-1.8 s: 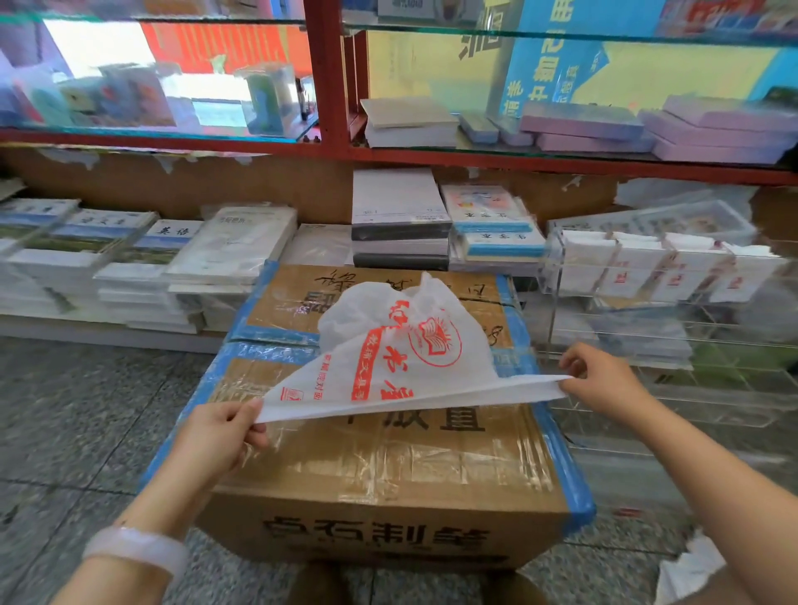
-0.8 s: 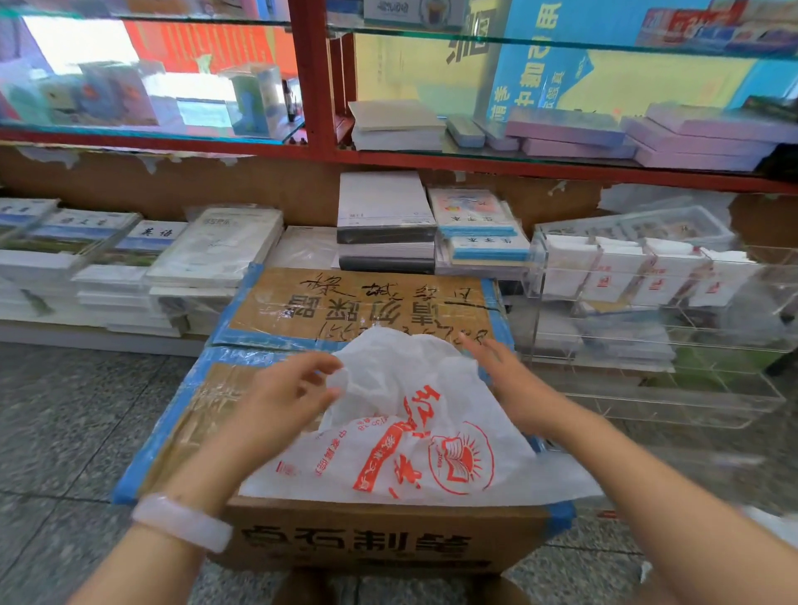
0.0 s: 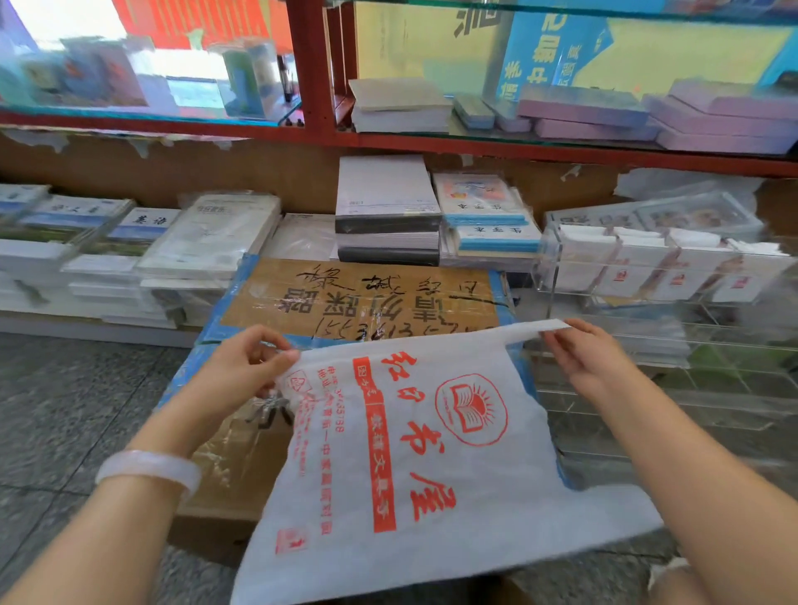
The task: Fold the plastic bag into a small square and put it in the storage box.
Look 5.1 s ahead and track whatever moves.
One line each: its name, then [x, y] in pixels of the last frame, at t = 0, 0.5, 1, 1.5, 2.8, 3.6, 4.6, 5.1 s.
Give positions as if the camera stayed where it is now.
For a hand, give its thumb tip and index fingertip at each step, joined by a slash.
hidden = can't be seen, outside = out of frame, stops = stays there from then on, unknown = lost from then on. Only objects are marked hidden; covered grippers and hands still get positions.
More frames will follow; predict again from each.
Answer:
white plastic bag with red print: [418, 455] [409, 426] [385, 419] [395, 428] [387, 433] [385, 417] [381, 429] [382, 443]
left hand: [298, 352]/[294, 355] [278, 364]/[288, 349] [226, 335]/[234, 333] [315, 399]/[299, 356] [309, 397]/[276, 346] [321, 366]/[302, 327] [312, 500]/[306, 407] [285, 531]/[316, 461]
right hand: [552, 328]/[558, 314] [342, 550]/[291, 503] [336, 573]/[300, 522] [322, 464]/[318, 413] [514, 296]/[517, 298] [343, 372]/[338, 340] unknown

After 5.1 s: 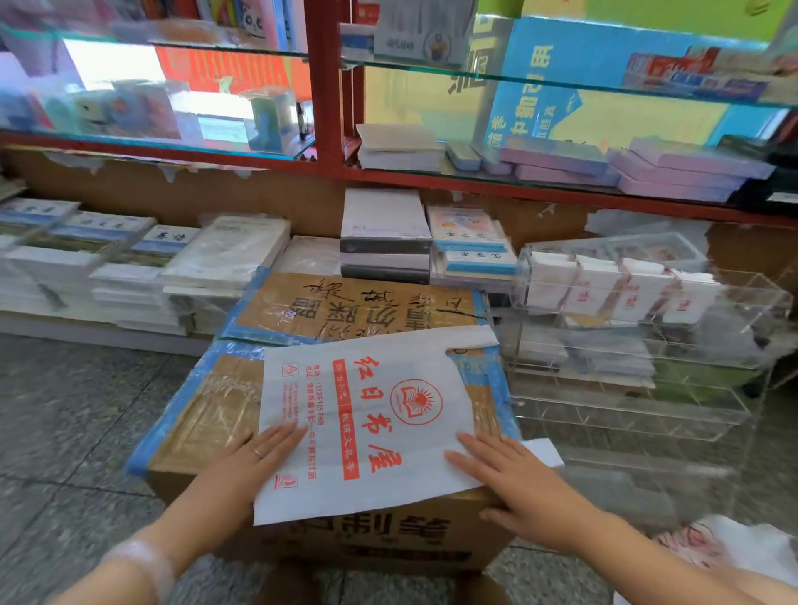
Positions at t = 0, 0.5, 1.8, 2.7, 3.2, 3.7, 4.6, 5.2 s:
white plastic bag with red print: [374, 418] [388, 399] [372, 397] [373, 395] [384, 404] [394, 426] [384, 395] [389, 400]
left hand: [289, 491]/[319, 428] [286, 390]/[293, 399] [265, 373]/[250, 356] [341, 396]/[305, 364] [310, 401]/[287, 368] [319, 438]/[315, 424] [281, 386]/[278, 385] [280, 385]/[269, 377]
right hand: [477, 516]/[452, 436] [536, 424]/[541, 435] [370, 410]/[356, 377] [363, 387]/[356, 361] [472, 375]/[478, 348] [463, 467]/[439, 419] [469, 390]/[475, 391] [356, 416]/[352, 383]

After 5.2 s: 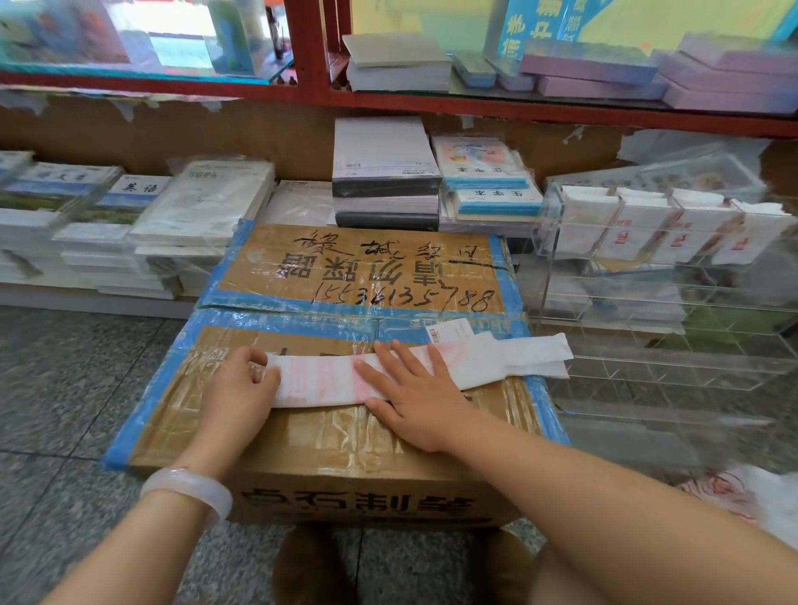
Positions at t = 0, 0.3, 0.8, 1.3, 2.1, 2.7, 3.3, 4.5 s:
white plastic bag with red print: [399, 372] [399, 370] [399, 376] [417, 383] [421, 377] [423, 406] [405, 417] [403, 381]
left hand: [272, 362]/[260, 351] [379, 364]/[373, 335] [305, 372]/[286, 339] [336, 366]/[333, 369] [386, 420]/[397, 412] [370, 405]/[364, 414] [373, 403]/[369, 408] [332, 403]/[344, 404]
right hand: [362, 394]/[356, 354] [361, 395]/[359, 350] [480, 372]/[481, 333] [403, 491]/[386, 408] [403, 405]/[387, 424] [492, 380]/[484, 392] [416, 387]/[408, 337] [510, 338]/[498, 310]

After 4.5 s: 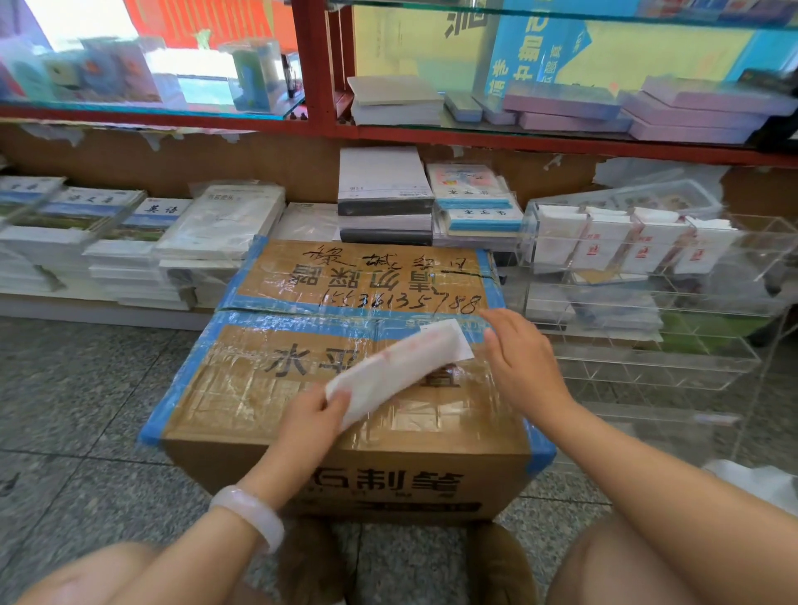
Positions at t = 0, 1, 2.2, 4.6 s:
white plastic bag with red print: [399, 368] [399, 375] [387, 418] hidden
left hand: [338, 385]/[348, 388] [378, 377]/[384, 381] [394, 485]/[392, 402] unknown
right hand: [489, 327]/[481, 307] [411, 386]/[400, 375] [396, 398]/[370, 365] unknown

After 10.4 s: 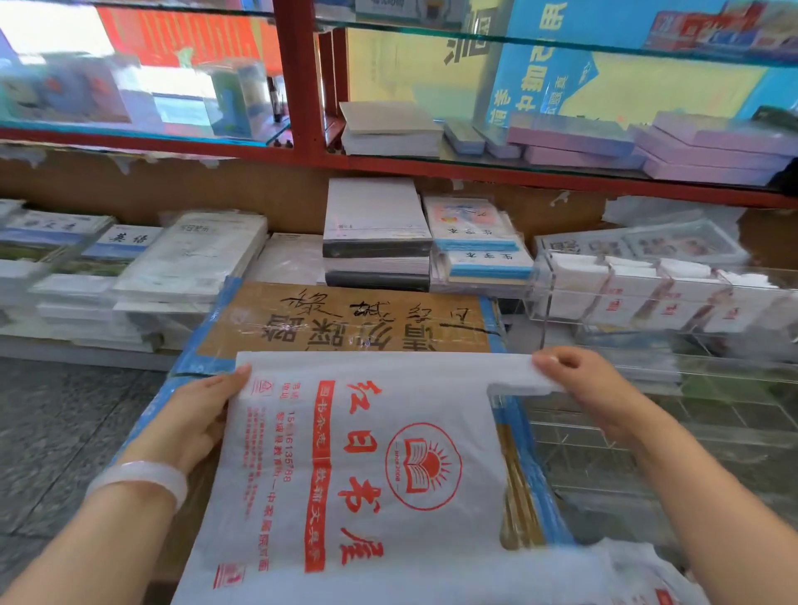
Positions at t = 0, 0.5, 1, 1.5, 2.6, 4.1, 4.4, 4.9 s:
white plastic bag with red print: [368, 468] [369, 476] [369, 468] [378, 460] [342, 452] [309, 466] [311, 458] [320, 475]
left hand: [256, 370]/[260, 382] [251, 352]/[245, 332] [307, 405]/[293, 362] [316, 468]/[298, 394] [213, 461]/[228, 486] [177, 463]/[169, 415] [265, 465]/[247, 412] [260, 490]/[252, 414]
right hand: [521, 356]/[521, 366] [428, 358]/[427, 320] [390, 451]/[379, 396] [431, 414]/[420, 369] [483, 467]/[457, 412] [310, 481]/[288, 433] [350, 428]/[329, 389] [483, 394]/[456, 363]

